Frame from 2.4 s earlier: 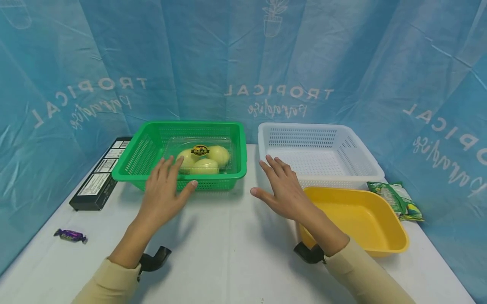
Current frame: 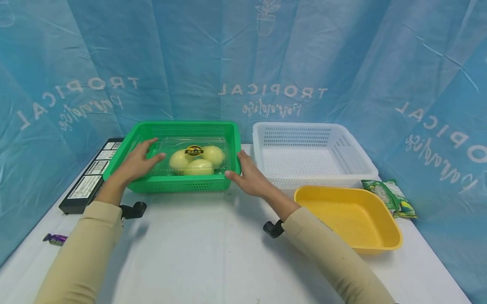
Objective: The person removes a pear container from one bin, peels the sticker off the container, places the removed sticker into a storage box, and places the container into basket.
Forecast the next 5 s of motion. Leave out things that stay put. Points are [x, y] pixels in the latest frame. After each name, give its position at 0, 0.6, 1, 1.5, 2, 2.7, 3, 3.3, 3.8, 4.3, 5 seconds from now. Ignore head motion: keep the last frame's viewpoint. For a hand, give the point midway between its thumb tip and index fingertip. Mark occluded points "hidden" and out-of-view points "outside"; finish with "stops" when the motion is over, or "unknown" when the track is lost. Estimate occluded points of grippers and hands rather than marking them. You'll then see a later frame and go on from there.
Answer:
clear plastic container of pears: [193, 156] [193, 156] [193, 156] [192, 156] [192, 156] [192, 155] [193, 153] [193, 151] [193, 151] [189, 151] [178, 140]
black and yellow sticker: [194, 150] [194, 150] [194, 150] [194, 151] [193, 151] [196, 147] [198, 146] [199, 144] [199, 144] [194, 144] [182, 128]

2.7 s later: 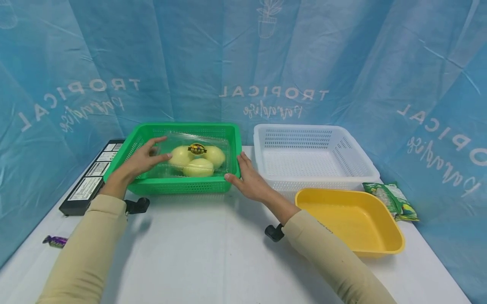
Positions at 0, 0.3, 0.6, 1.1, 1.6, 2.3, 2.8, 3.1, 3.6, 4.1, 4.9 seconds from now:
clear plastic container of pears: [193, 156] [194, 155] [194, 153] [194, 153] [190, 152] [179, 142] [174, 145] [175, 156] [178, 184] [184, 212] [194, 235]
black and yellow sticker: [197, 149] [199, 147] [200, 146] [200, 146] [195, 146] [183, 130] [177, 133] [177, 142] [179, 169] [185, 196] [196, 221]

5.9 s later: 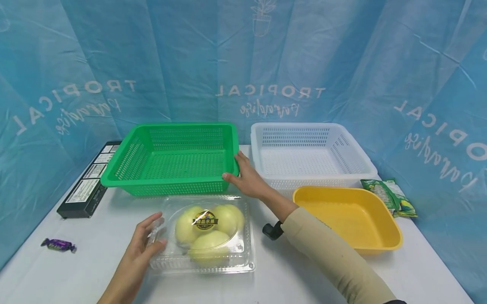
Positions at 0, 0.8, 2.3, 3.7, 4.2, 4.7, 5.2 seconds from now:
clear plastic container of pears: [204, 234] [217, 234] hidden [220, 235] stops
black and yellow sticker: [205, 221] [218, 221] stops
left hand: [160, 222] [175, 223] unknown
right hand: [225, 162] [225, 163] [230, 175] [211, 216] [212, 220] [215, 223] [216, 224]

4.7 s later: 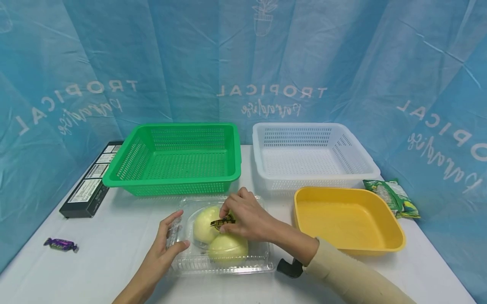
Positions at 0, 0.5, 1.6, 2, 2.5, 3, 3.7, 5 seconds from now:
black and yellow sticker: [223, 222] [223, 221] [223, 222] [225, 216] [243, 205] [281, 197] [322, 205] [337, 223]
right hand: [216, 223] [217, 224] [218, 222] [220, 218] [239, 207] [276, 200] [317, 207] [331, 224]

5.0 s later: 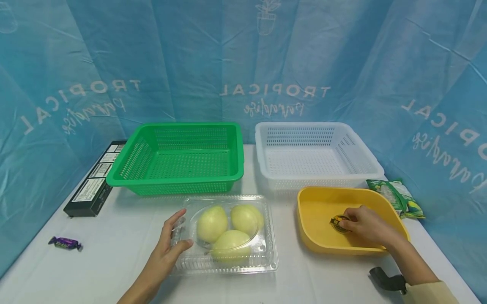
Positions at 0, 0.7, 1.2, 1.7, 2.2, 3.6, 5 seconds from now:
right hand: [334, 224] [332, 223] [331, 217] [335, 208] [342, 199] [355, 163] [358, 158]

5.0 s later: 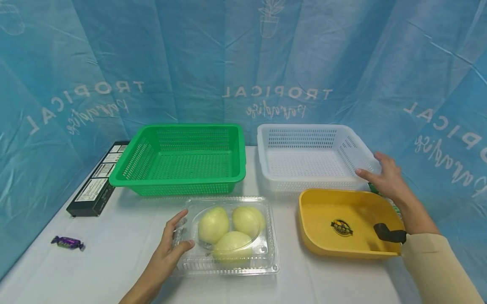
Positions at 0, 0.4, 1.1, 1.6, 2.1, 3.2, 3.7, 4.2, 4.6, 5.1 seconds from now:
clear plastic container of pears: [228, 236] [227, 236] [228, 236] [228, 235] [228, 235] [231, 226] [249, 203] [269, 175] [281, 160] [292, 151]
left hand: [187, 222] [186, 222] [186, 223] [188, 222] [188, 222] [181, 207] [194, 184] [217, 160] [234, 147] [249, 137]

